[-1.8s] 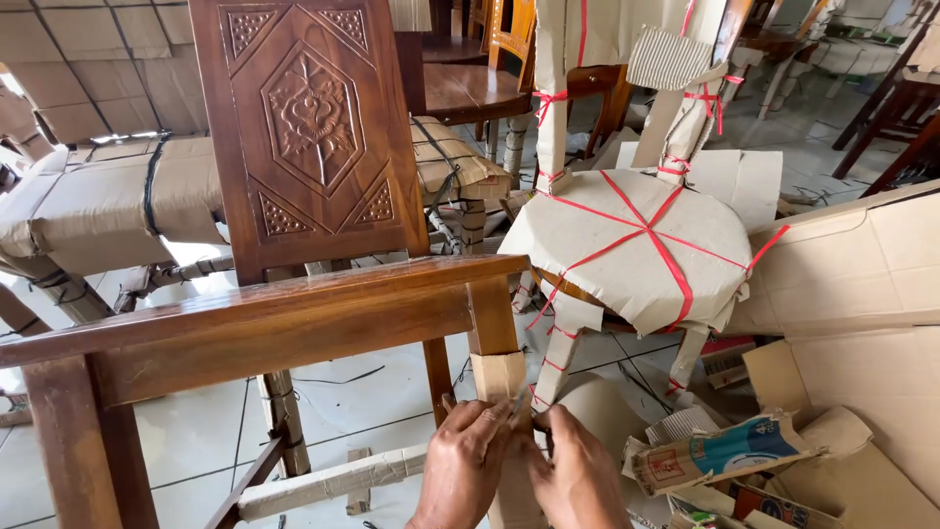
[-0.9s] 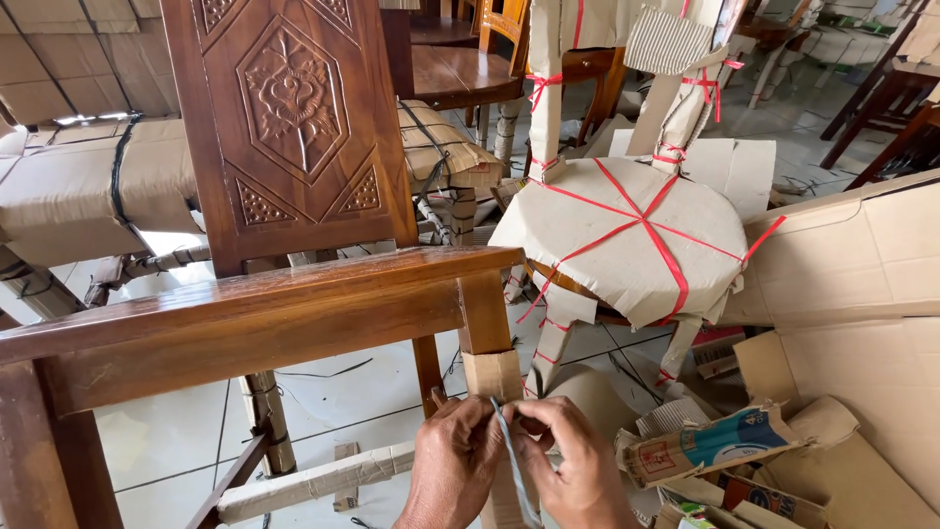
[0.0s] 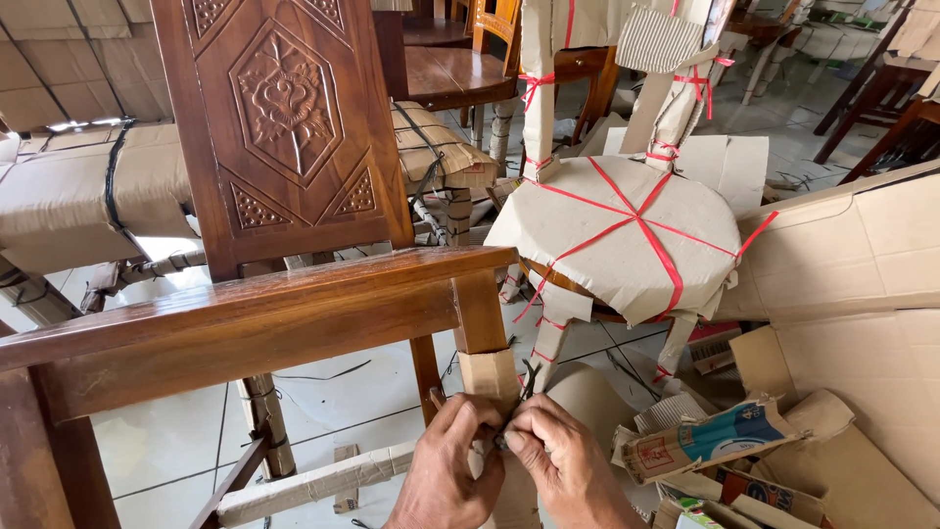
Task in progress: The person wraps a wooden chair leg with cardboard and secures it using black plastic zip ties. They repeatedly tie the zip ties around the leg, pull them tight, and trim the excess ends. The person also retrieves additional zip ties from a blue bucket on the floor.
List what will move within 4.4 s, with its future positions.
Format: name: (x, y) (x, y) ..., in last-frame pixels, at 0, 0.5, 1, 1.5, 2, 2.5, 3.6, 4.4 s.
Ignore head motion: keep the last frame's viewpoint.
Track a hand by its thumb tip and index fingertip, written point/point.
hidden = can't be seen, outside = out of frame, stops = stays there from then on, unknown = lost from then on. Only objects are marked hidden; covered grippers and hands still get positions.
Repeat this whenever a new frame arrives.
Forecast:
carved wooden chair: (272, 331) (272, 331) (272, 331) (272, 331) (272, 336) (264, 333) (286, 323) (291, 323)
brown cardboard sleeve: (498, 436) (500, 441) (500, 441) (500, 441) (505, 463) (501, 465) (500, 424) (500, 424)
left hand: (487, 454)/(499, 428) (463, 426)/(466, 428) (422, 416)/(426, 433) (474, 398)/(464, 421) (513, 428)/(507, 395) (503, 426)/(472, 399) (489, 425)/(465, 455) (512, 433)/(518, 414)
right hand: (512, 431)/(513, 441) (534, 406)/(544, 415) (561, 387)/(544, 403) (554, 365)/(554, 394) outside outside (532, 372)/(530, 397) (554, 391)/(540, 410)

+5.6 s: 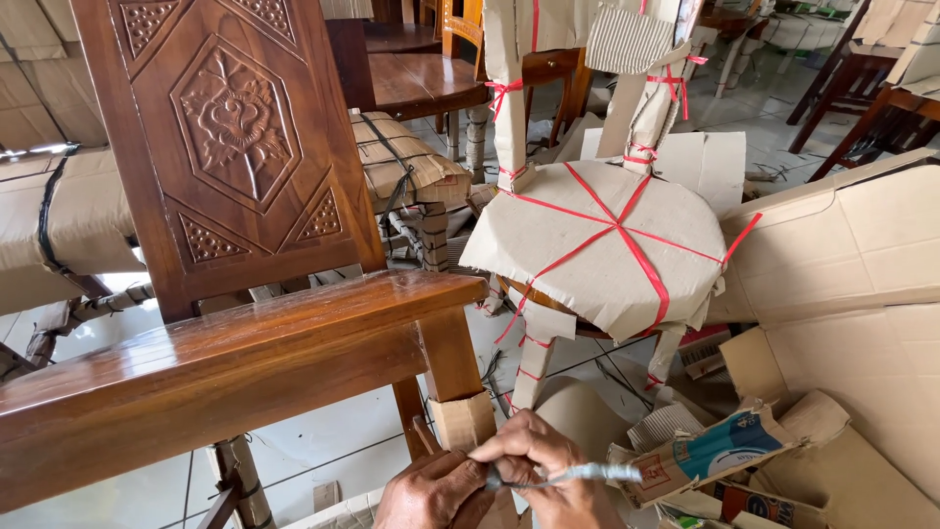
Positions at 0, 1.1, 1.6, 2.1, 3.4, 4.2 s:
long black plastic tie: (507, 482) (473, 458) (470, 451) (463, 442) (466, 450) (475, 464)
left hand: (491, 486)/(506, 462) (488, 471)/(488, 467) (489, 473)/(497, 464) (482, 461)/(471, 446) (464, 468)/(475, 471) (440, 470)/(448, 471)
right hand: (494, 472)/(475, 458) (494, 469)/(491, 462) (499, 473)/(488, 446) (488, 477)/(489, 451) (489, 475)/(489, 486) (529, 449)/(526, 449)

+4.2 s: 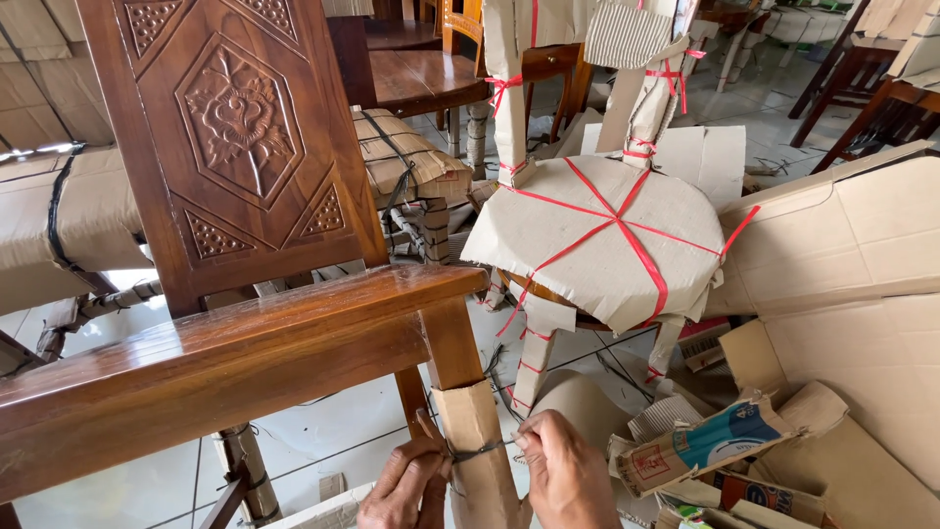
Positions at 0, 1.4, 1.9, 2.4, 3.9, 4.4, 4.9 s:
carved wooden chair: (232, 375) (232, 375) (249, 364) (234, 364) (261, 361) (268, 331) (285, 331)
brown cardboard sleeve: (479, 463) (479, 463) (482, 470) (485, 477) (519, 488) (496, 471) (492, 480)
left hand: (443, 457)/(451, 458) (323, 472)/(295, 456) outside outside unknown
right hand: (531, 437)/(528, 437) (555, 457)/(536, 437) unknown

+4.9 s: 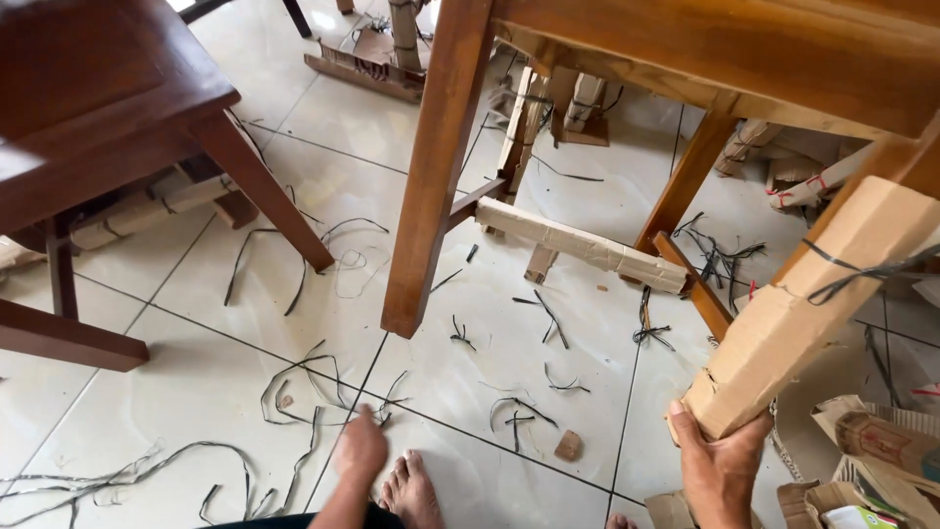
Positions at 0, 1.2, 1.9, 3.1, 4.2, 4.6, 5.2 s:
carved wooden chair: (676, 59) (680, 75) (645, 42) stops
brown cardboard sleeve: (801, 312) (805, 309) (771, 327) stops
black plastic tie strip: (379, 414) (386, 428) (545, 391) (523, 388) stops
thin black plastic tie: (291, 379) (291, 379) (291, 379) (296, 384) (627, 388) (667, 378) (702, 447)
left hand: (365, 432)/(370, 417) (383, 429)/(385, 435) (615, 361)/(600, 363) (306, 437)/(313, 433) (617, 363)/(612, 366) (638, 348)/(629, 350) (696, 443)/(722, 446)
right hand: (679, 407)/(743, 394) (678, 402)/(735, 400) (701, 467)/(731, 415) (505, 471)/(502, 449) (642, 440)/(632, 468) (721, 425)/(706, 436) (708, 469)/(708, 470)

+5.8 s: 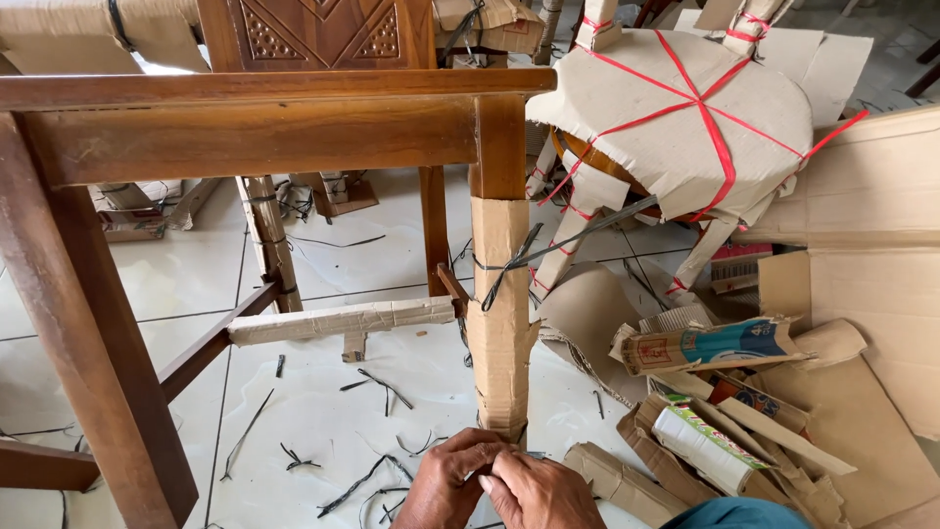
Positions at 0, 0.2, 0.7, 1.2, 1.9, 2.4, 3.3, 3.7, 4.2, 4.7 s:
thin black plastic tie: (499, 448) (499, 450) (490, 453) (489, 443) (493, 447) (498, 439) (492, 429) (482, 439) (492, 433) (486, 432)
left hand: (501, 463)/(516, 451) (499, 452)/(512, 445) (497, 447)/(501, 447) (484, 442)/(483, 423) (490, 462)/(495, 441) (474, 440)/(487, 434) (443, 433)/(447, 443) (457, 439)/(464, 443) (447, 423)/(454, 433) (461, 447)/(469, 449)
right hand: (487, 476)/(497, 475) (515, 451)/(518, 456) (518, 450)/(529, 454) (509, 461)/(489, 433) (508, 455)/(502, 449) (512, 448)/(506, 442) (544, 439)/(533, 442) (485, 475)/(468, 459) (523, 459)/(513, 460) (507, 480)/(488, 434)

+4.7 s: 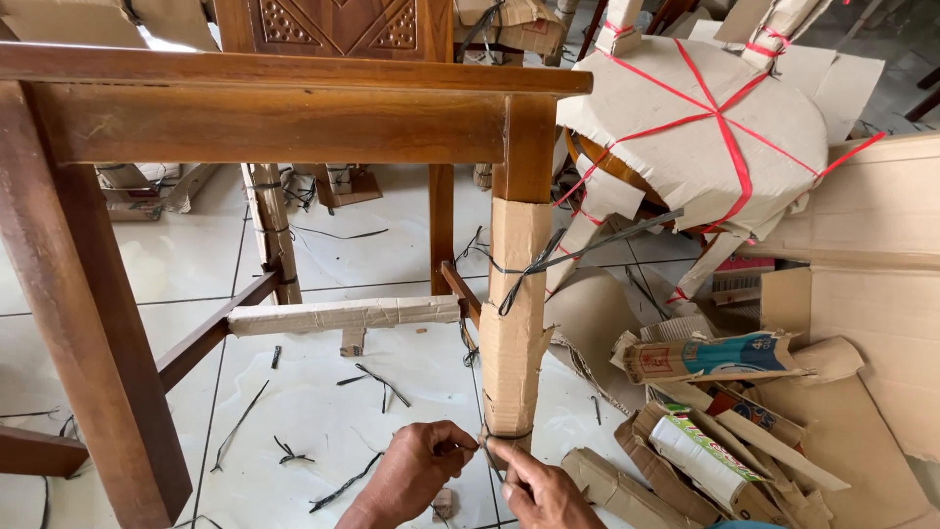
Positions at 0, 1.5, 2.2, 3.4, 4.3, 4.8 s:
left hand: (466, 453)/(475, 455) (481, 452)/(467, 428) (478, 435)/(466, 419) (465, 383)/(466, 371) (503, 383)/(488, 349) (402, 437)/(401, 420)
right hand: (510, 488)/(492, 440) (493, 452)/(491, 441) (503, 447)/(505, 444) (536, 422)/(535, 407) (517, 369)/(530, 344) (519, 386)/(525, 369)

